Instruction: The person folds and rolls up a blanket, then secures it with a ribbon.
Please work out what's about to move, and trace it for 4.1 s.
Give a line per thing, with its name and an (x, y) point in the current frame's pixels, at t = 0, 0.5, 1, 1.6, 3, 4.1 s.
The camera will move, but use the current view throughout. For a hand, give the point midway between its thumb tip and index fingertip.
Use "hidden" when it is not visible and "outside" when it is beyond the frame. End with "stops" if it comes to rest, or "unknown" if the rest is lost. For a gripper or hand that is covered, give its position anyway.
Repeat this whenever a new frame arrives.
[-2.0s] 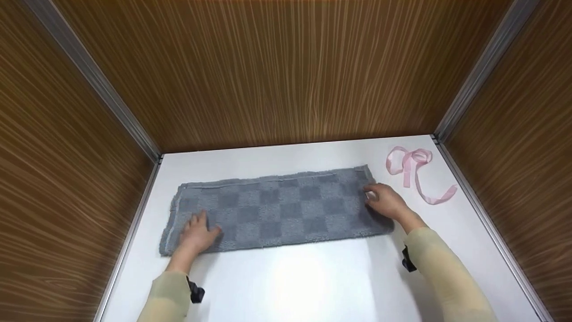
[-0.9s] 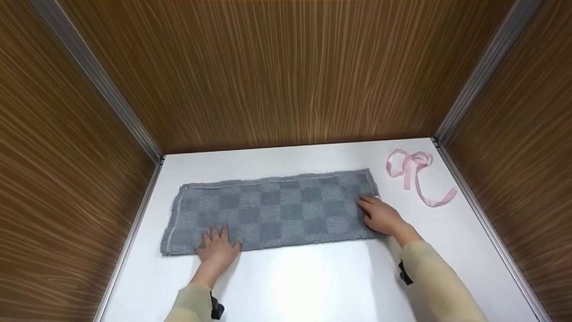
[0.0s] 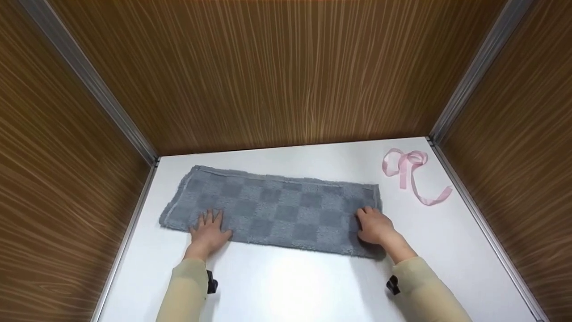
left hand: (231, 218) (254, 224) (260, 224) (257, 221) (255, 219) (282, 233)
right hand: (364, 220) (362, 205) (364, 214) (363, 222) (363, 231) (377, 214)

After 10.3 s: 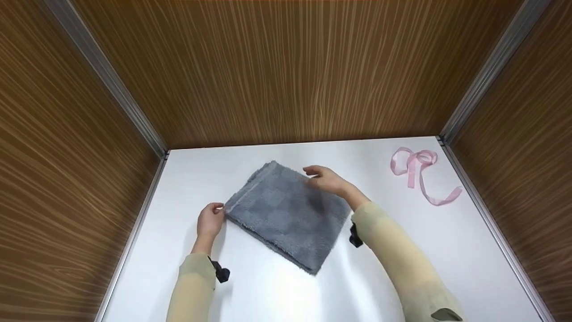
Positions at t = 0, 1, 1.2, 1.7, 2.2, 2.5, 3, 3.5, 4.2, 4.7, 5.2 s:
gray checkered fleece blanket: (290, 215) (289, 214) (288, 214) (288, 215) (291, 215) (294, 215) (300, 213) (306, 214) stops
left hand: (227, 204) (281, 229) (282, 228) (281, 228) (278, 224) (278, 221) (281, 211) (286, 206) (290, 250) (282, 248) (280, 239)
right hand: (310, 173) (339, 208) (339, 208) (339, 210) (341, 215) (344, 220) (348, 233) (349, 247) (333, 256) (340, 244) (340, 245)

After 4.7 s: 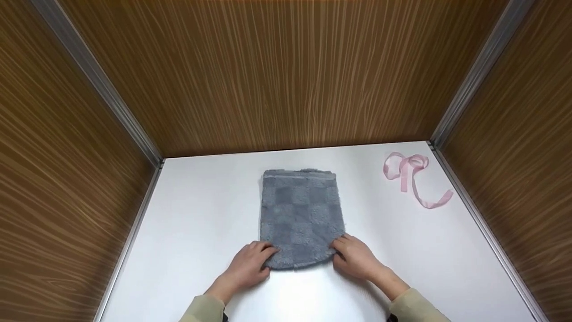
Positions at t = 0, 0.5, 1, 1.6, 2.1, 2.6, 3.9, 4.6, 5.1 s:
left hand: (279, 254) (277, 245) (272, 240) (274, 234) (284, 226) (298, 243) (280, 231) (275, 226) (274, 225)
right hand: (336, 248) (337, 249) (342, 237) (344, 230) (341, 228) (340, 222) (341, 226) (342, 221) (341, 221)

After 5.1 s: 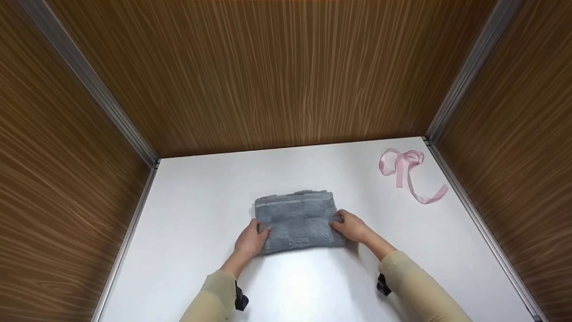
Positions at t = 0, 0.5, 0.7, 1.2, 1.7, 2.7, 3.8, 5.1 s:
left hand: (270, 223) (290, 234) (289, 238) (287, 236) (282, 231) (271, 216) (295, 225) (287, 227)
right hand: (337, 218) (336, 218) (336, 215) (329, 231) (330, 225) (335, 210) (335, 202) (328, 217)

